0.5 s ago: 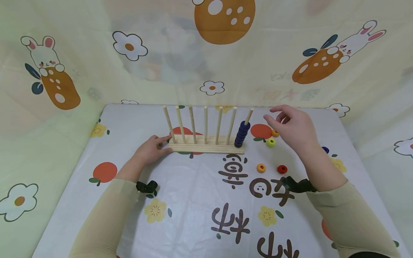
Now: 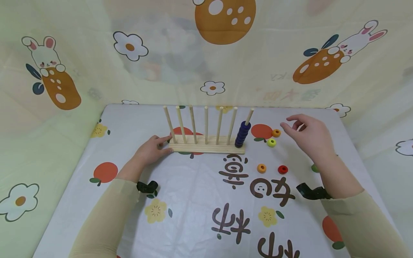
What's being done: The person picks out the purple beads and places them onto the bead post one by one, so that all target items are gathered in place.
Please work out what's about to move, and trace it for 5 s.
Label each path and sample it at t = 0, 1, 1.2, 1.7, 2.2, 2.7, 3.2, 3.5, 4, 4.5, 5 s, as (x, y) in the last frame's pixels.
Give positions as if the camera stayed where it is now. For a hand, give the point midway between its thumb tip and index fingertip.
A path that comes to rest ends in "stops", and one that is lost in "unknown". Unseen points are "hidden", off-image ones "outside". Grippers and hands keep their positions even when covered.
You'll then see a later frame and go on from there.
purple bead: (323, 151) (323, 151) (323, 151) (323, 151) (324, 151) (323, 151) (322, 148) (318, 146) (308, 141) (297, 135) (287, 129)
right hand: (288, 123) (321, 140) (325, 143) (329, 149) (329, 152) (328, 152) (326, 149) (322, 147) (311, 142) (300, 136) (290, 130)

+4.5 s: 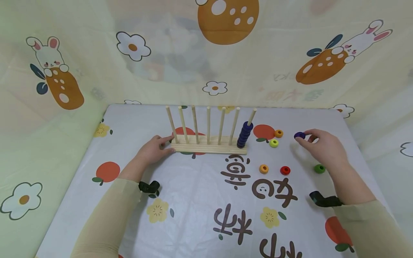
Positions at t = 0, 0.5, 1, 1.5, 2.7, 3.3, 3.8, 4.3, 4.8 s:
purple bead: (299, 135) (289, 129) (279, 122) (271, 113) (257, 108) (254, 109) (254, 110) (249, 121) (249, 121)
right hand: (303, 137) (293, 130) (283, 123) (276, 114) (264, 109) (260, 110) stops

